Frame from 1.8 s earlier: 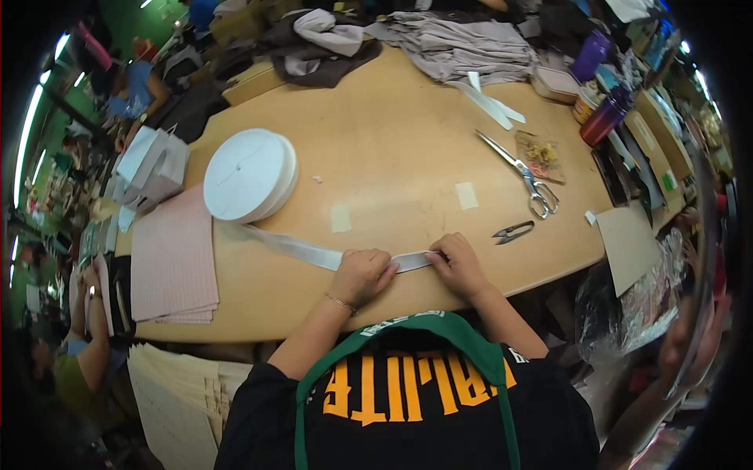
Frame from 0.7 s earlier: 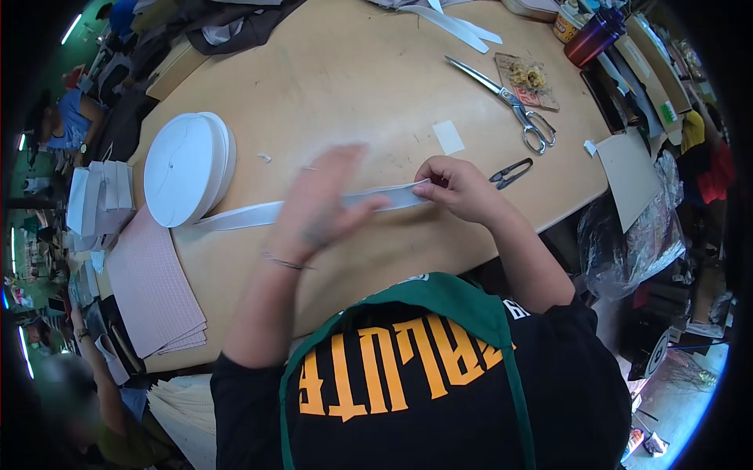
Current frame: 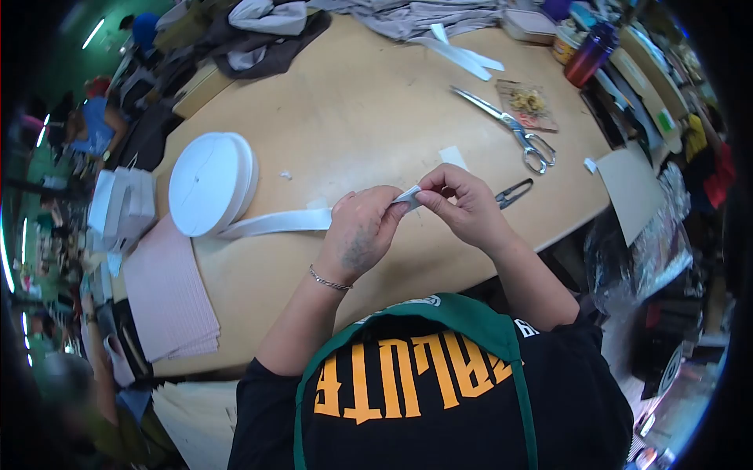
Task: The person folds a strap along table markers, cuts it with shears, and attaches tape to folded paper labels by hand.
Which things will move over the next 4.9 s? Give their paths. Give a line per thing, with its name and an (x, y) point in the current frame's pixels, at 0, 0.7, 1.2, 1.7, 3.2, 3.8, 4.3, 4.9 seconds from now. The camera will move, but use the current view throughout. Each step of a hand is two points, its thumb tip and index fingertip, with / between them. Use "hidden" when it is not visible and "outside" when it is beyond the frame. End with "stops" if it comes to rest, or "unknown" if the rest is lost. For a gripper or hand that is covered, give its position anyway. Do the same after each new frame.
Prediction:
stacked white strap rolls: (212, 183) (212, 183) (207, 179) (190, 167) (199, 166) stops
doubled white strap length: (329, 217) (392, 219) (363, 223) (396, 242) (380, 210) (392, 201) (382, 206) (389, 193)
left hand: (405, 209)/(398, 203) (358, 239)/(350, 232) (253, 176)/(249, 136) (234, 128)/(217, 107) (435, 167)/(424, 174) (445, 168)/(437, 178) (431, 167)/(425, 174) (436, 163)/(427, 171)
right hand: (418, 197)/(419, 191) (469, 191)/(468, 190) (458, 219)/(458, 217) (487, 248)/(486, 246) (441, 168)/(442, 167) (448, 170)/(449, 168) (470, 173)/(473, 166) (460, 190)/(447, 172)

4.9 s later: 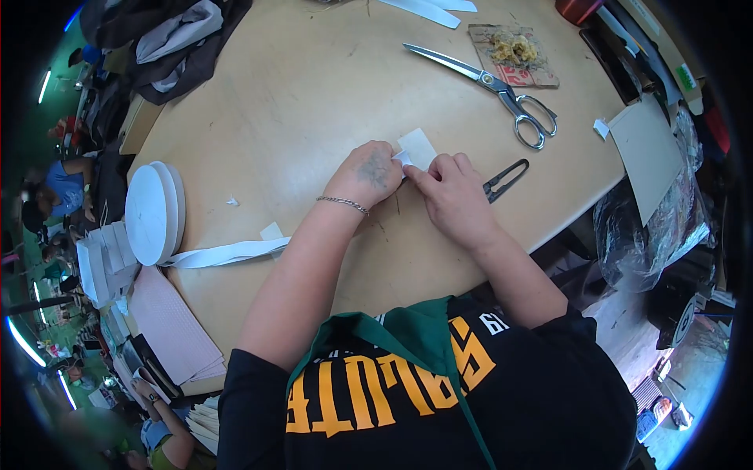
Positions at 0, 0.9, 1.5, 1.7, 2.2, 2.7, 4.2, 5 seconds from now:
left hand: (395, 159)/(387, 168) (406, 175)/(403, 171) (398, 166)/(394, 167) (397, 169)/(394, 166) (396, 169)/(391, 164) (384, 185)/(372, 179) (282, 248)/(275, 251) (281, 247)/(277, 250)
right hand: (430, 190)/(410, 169) (422, 173)/(426, 171) (425, 188)/(411, 173) (425, 190)/(411, 174) (424, 191)/(409, 171) (423, 192)/(412, 170) (421, 183)/(402, 168) (423, 183)/(401, 168)

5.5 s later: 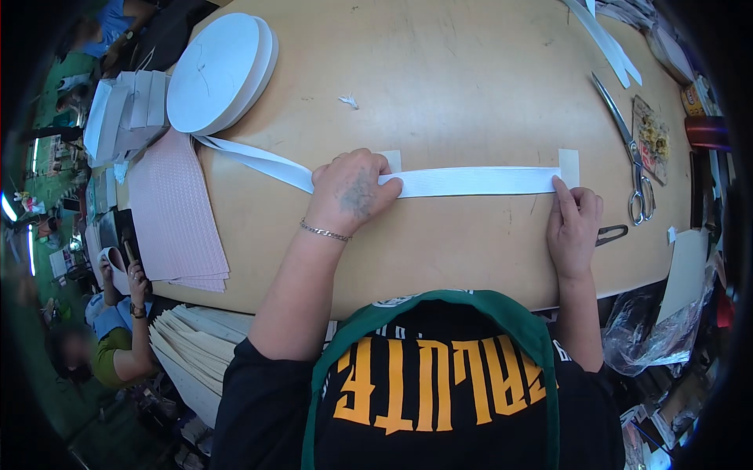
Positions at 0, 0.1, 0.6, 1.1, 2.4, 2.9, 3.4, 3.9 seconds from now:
doubled white strap length: (474, 181) (475, 180) (473, 179) (476, 177) (439, 118) (413, 93) (416, 107) (423, 112)
large silver shears: (633, 153) (633, 153) (633, 153) (633, 153) (636, 222) (415, 236) (399, 222) (400, 225)
left hand: (391, 184)/(382, 183) (391, 184)/(381, 183) (392, 187)/(382, 182) (394, 188)/(393, 177) (356, 132)/(353, 135) (329, 103)/(337, 107) (343, 131)/(347, 134) (348, 141)/(353, 143)
right hand: (560, 202)/(556, 177) (560, 202)/(556, 177) (560, 202)/(557, 179) (560, 205)/(559, 181) (582, 263)/(583, 266) (407, 310)/(424, 311) (390, 293)/(412, 299) (390, 296)/(412, 305)

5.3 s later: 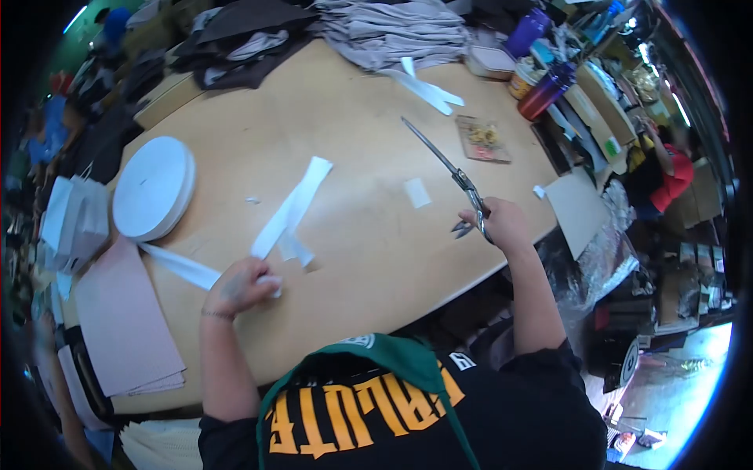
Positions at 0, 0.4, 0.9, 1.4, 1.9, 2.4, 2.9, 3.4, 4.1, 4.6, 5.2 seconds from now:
doubled white strap length: (292, 209) (292, 209) (287, 213) (345, 198) (330, 238) (335, 225) (345, 217) (337, 219) (334, 222) (339, 221) (352, 221)
large silver shears: (459, 177) (476, 172) stops
left hand: (276, 287)/(270, 287) (280, 318)/(275, 315) (281, 308)/(275, 307) (295, 288)/(288, 284) (307, 233)/(307, 228) (276, 237)/(277, 235) (283, 244)/(284, 243) (278, 247)/(275, 242) (258, 243)/(265, 238) (259, 240)/(268, 239) (303, 240)/(291, 241)
right hand: (461, 216)/(483, 220) (505, 202)/(505, 194) (283, 229)/(267, 220) (343, 202)/(341, 196) (336, 245)/(332, 234) (395, 211)/(395, 210) (403, 193)/(403, 182) (406, 194)/(405, 182) (407, 201)/(412, 190) stops

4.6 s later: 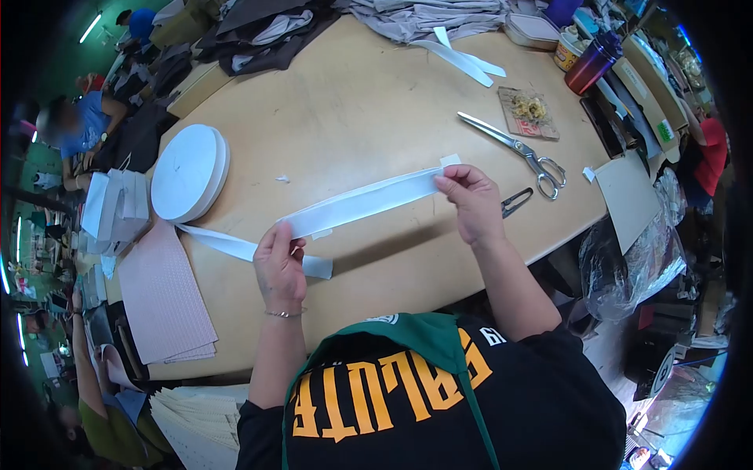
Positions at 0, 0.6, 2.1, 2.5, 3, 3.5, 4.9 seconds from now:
doubled white strap length: (362, 202) (383, 200) (391, 198) (383, 201) stops
left hand: (281, 222)/(290, 220) (332, 219)/(320, 221) (332, 220)/(326, 225) (330, 220)/(323, 217) (329, 216)/(322, 214) (328, 222)/(324, 222) (328, 218)/(322, 223)
right hand: (437, 179)/(441, 172) (442, 175)/(446, 172) (448, 184)/(452, 171) (444, 182)/(436, 171) (443, 184)/(437, 171) (444, 183)/(437, 171) (418, 198)/(417, 187)

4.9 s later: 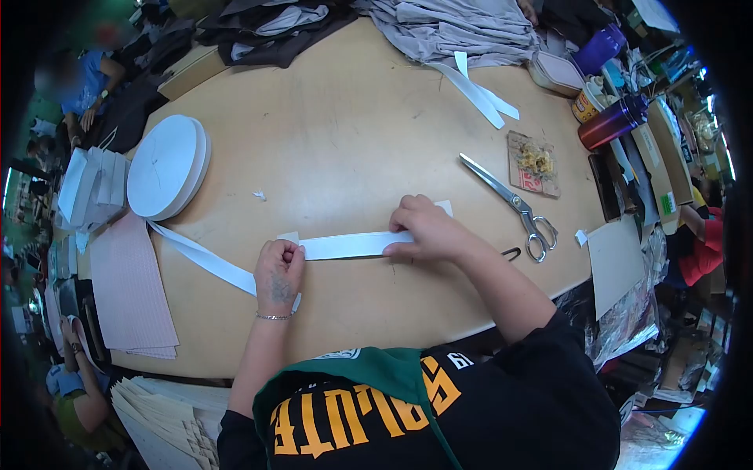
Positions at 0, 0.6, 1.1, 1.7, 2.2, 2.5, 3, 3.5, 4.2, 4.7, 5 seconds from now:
stacked white strap rolls: (168, 167) (168, 167) (168, 167) (168, 167) (168, 167) (169, 168) (224, 145) (224, 147) (219, 150) (234, 152) (234, 152)
doubled white strap length: (362, 244) (349, 254) (499, 128) (476, 95) stops
large silver shears: (519, 206) (519, 206) (519, 206) (519, 206) (519, 206) (519, 206) hidden hidden (517, 200) (515, 217) (567, 218)
bunch of white strap strips: (476, 94) (476, 94) (476, 94) (459, 87) stops
left hand: (301, 249)/(295, 252) (299, 248)/(294, 252) (239, 260)/(233, 257) (156, 235)/(143, 229) (125, 152)/(125, 157) (149, 147)/(153, 155) (184, 148)/(186, 153) (190, 194)/(193, 179) (181, 175)/(168, 170) (487, 288)/(493, 266) (512, 268)/(519, 242)
right hand: (399, 244)/(400, 231) (377, 260)/(376, 248) (477, 99)/(486, 76) (477, 99)/(477, 69) (229, 267)/(239, 229) (166, 191)/(208, 178) (244, 130)/(256, 132) (247, 120)/(256, 124) (504, 208)/(520, 192) (522, 235)/(533, 227) (572, 236)/(576, 239)

